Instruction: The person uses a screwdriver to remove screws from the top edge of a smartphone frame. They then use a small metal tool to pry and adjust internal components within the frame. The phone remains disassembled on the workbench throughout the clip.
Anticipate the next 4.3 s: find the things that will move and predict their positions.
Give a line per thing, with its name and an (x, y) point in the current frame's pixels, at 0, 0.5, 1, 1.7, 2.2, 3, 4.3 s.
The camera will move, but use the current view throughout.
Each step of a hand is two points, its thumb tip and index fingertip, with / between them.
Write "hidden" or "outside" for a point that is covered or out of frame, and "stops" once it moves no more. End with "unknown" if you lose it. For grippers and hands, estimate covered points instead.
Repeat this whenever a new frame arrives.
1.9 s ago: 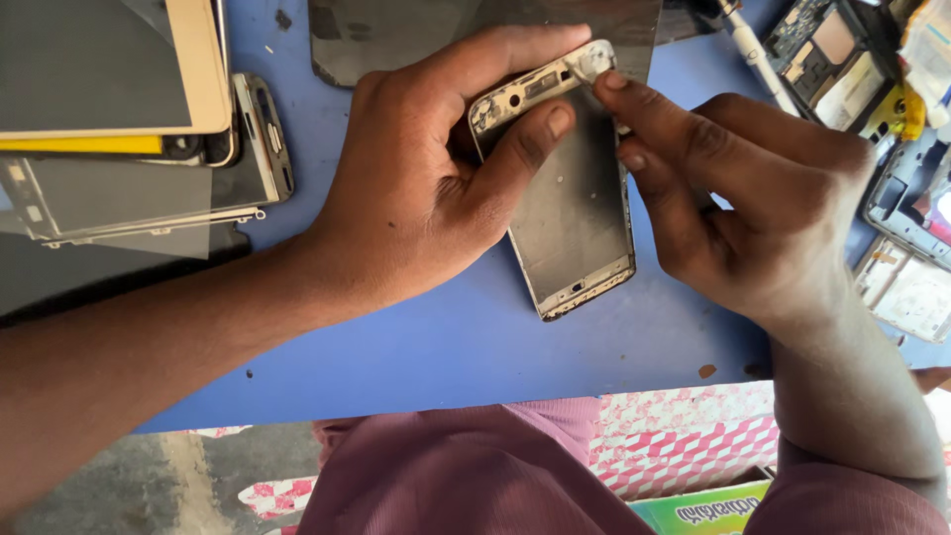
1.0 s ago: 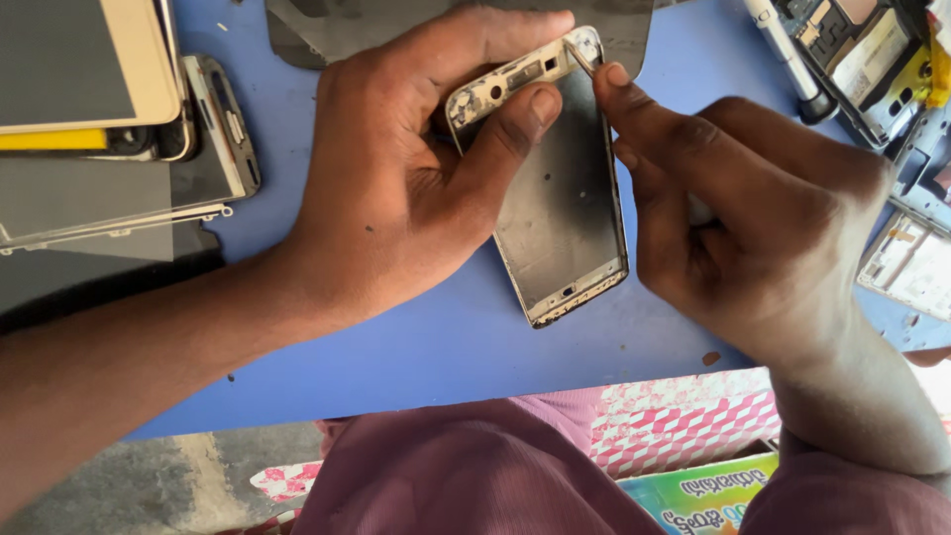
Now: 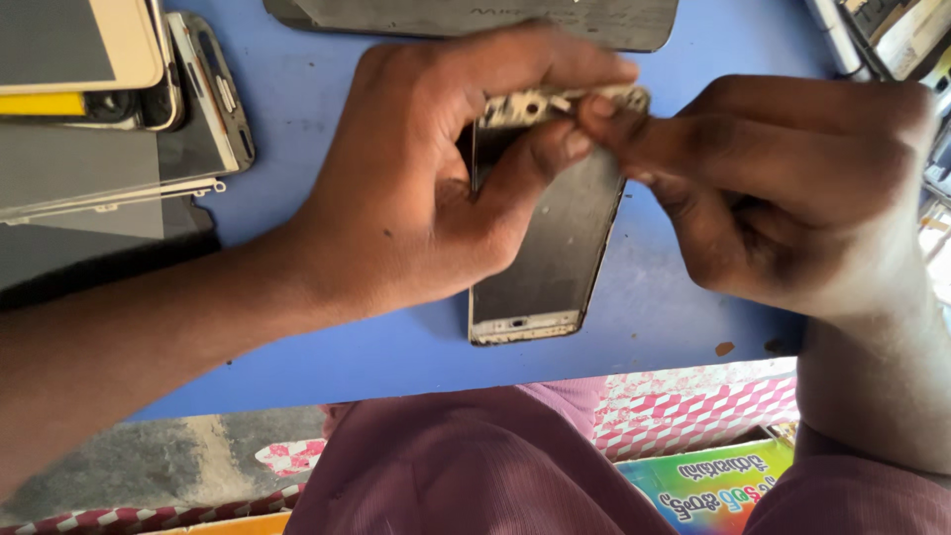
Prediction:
silver smartphone frame: (545, 215) (554, 186) (549, 201) (564, 198) (552, 224) (557, 246) (561, 222)
black and white precision screwdriver: (721, 181) (741, 169) (739, 182) (764, 185) (732, 193) (745, 188) (806, 160)
left hand: (574, 126)/(609, 82) (565, 91)/(574, 33) (563, 113)/(573, 72) (583, 108)/(590, 54) (586, 122)/(595, 77) (592, 142)/(598, 98) (577, 132)/(586, 55)
right hand: (648, 127)/(609, 115) (674, 111)/(629, 68) (658, 127)/(623, 91) (688, 143)/(649, 99) (644, 156)/(624, 119) (643, 163)/(618, 119) (698, 125)/(693, 79)

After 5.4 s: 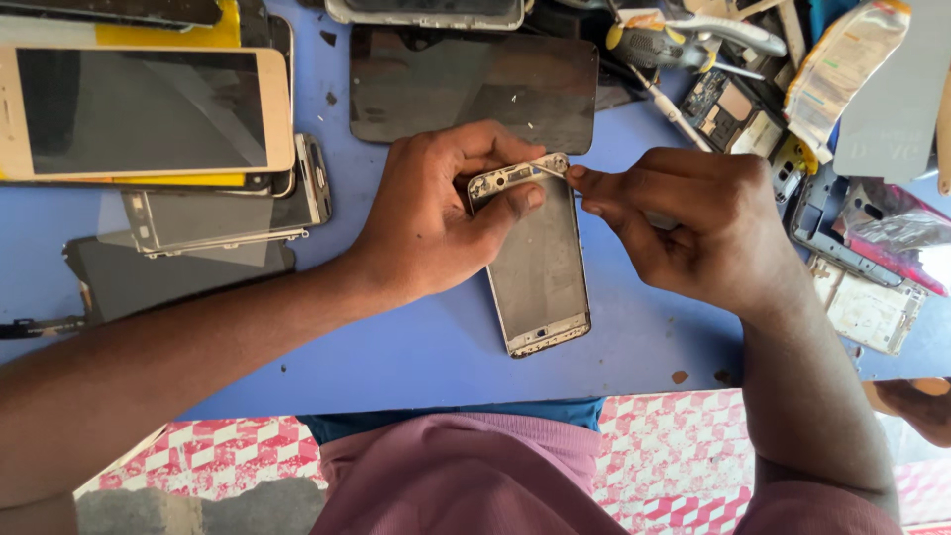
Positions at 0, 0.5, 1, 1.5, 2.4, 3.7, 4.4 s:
silver smartphone frame: (532, 256) (531, 256) (534, 258) (539, 251) (539, 240) (552, 246) (556, 262)
black and white precision screwdriver: (657, 220) (665, 215) (656, 216) (650, 220) (602, 229) (694, 169) (783, 141)
left hand: (536, 192)/(538, 170) (545, 196)/(547, 164) (536, 195)/(532, 171) (547, 188)/(542, 157) (532, 164)/(522, 151) (552, 194)/(549, 136) (561, 232)/(571, 157)
right hand: (598, 197)/(588, 188) (600, 197)/(593, 195) (595, 198)/(582, 183) (588, 196)/(580, 183) (590, 240)/(550, 170) (701, 120)/(680, 88) (725, 96)/(711, 93)

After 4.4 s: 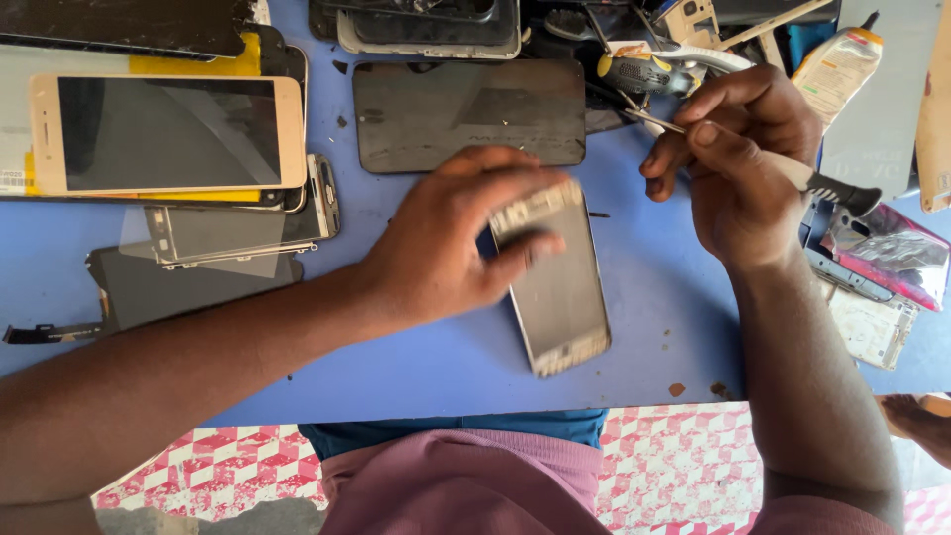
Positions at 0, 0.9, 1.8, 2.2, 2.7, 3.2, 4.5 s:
silver smartphone frame: (554, 278) (555, 286) (558, 288) (557, 298) (558, 298) (553, 289) (561, 262)
black and white precision screwdriver: (770, 163) (719, 229) (651, 251) (648, 257) (682, 239) (645, 226) (619, 256)
left hand: (559, 250)/(568, 178) (566, 257)/(563, 192) (547, 262)/(521, 202) (518, 318)/(533, 209) (504, 342)/(520, 224) (502, 340)/(515, 221) (499, 307)/(512, 194)
right hand: (713, 121)/(700, 119) (640, 194)/(627, 168) (582, 228)/(583, 216) (580, 239)/(578, 226) (607, 239)/(599, 231) (582, 235)/(581, 211) (560, 249)/(549, 234)

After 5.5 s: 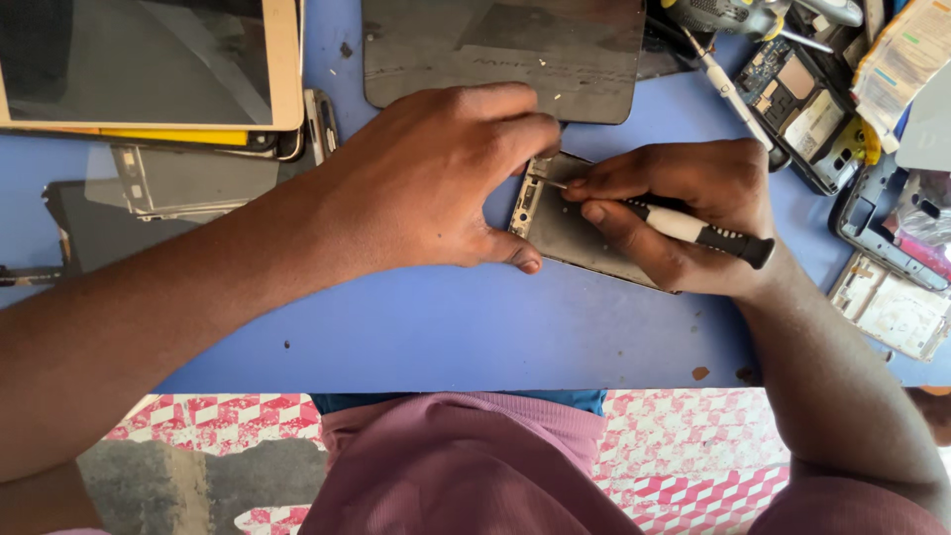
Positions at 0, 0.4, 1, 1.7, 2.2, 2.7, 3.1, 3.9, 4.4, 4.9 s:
black and white precision screwdriver: (667, 221) (666, 217) (661, 223) (659, 219) (655, 216) (658, 213) (668, 195) (660, 213) (657, 212) (658, 199)
left hand: (528, 273)/(542, 149) (529, 275)/(543, 155) (528, 277)/(532, 165) (527, 272)/(535, 163) (528, 273)/(526, 169) (526, 275)/(531, 164) (526, 271)/(527, 159) (533, 273)/(539, 154) stops
right hand: (594, 208)/(589, 192) (590, 205)/(590, 194) (584, 209)/(584, 193) (581, 208)/(585, 195) (577, 219)/(583, 206) (576, 207)/(582, 194) (587, 196)/(584, 182) (573, 206)/(580, 192) (571, 215)/(581, 200) (562, 206)/(565, 187)

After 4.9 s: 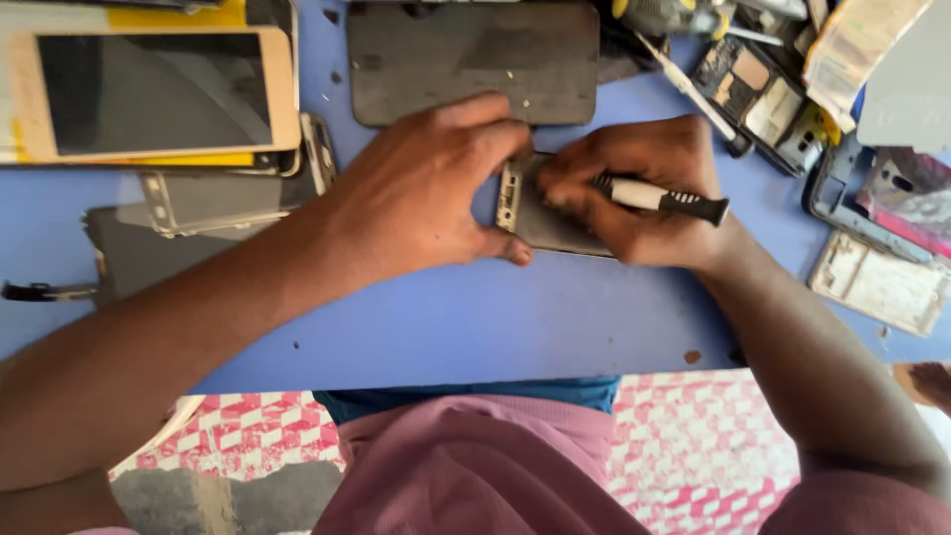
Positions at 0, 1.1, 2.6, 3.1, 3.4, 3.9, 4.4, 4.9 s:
left hand: (522, 266)/(518, 161) (525, 268)/(529, 140) (526, 265)/(521, 160) (526, 258)/(521, 149) (527, 257)/(523, 146) (523, 260)/(518, 154) (526, 261)/(518, 155) (525, 260)/(516, 147)
right hand: (544, 205)/(546, 188) (580, 192)/(575, 173) (565, 209)/(569, 196) (564, 214)/(560, 197) (565, 204)/(565, 192) (558, 212)/(557, 198) (559, 213)/(560, 195) (563, 210)/(564, 201)

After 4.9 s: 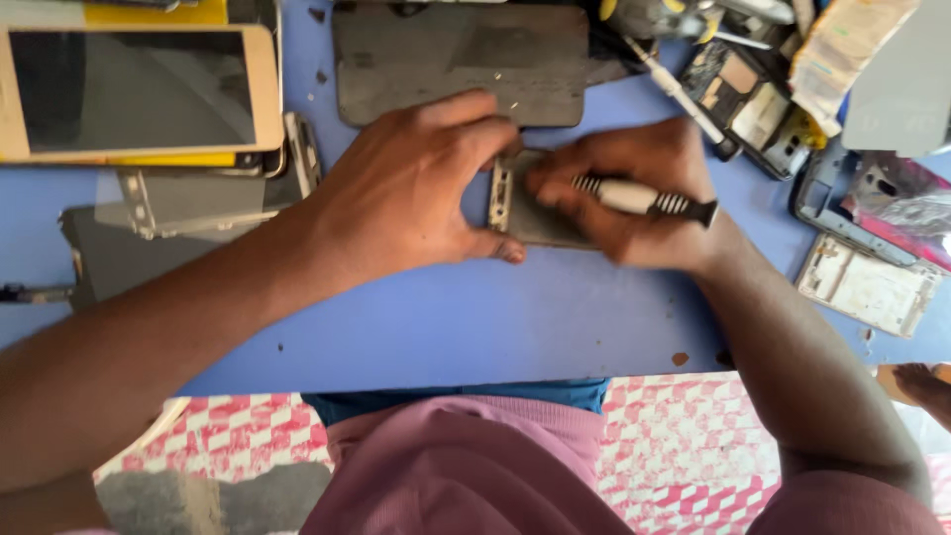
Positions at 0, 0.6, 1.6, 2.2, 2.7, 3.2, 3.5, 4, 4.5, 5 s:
black and white precision screwdriver: (620, 193) (617, 205) (620, 200) (618, 218) (619, 215) (623, 200) (620, 202) (619, 197) (702, 140) (658, 150)
right hand: (552, 210)/(553, 201) (545, 205)/(545, 187) (542, 203)/(544, 183) (543, 213)/(544, 204) (542, 217)/(544, 206) (550, 206)/(547, 193) (547, 207)/(544, 190) (545, 196)/(545, 179) (666, 207)/(619, 105) (653, 180)/(603, 74)

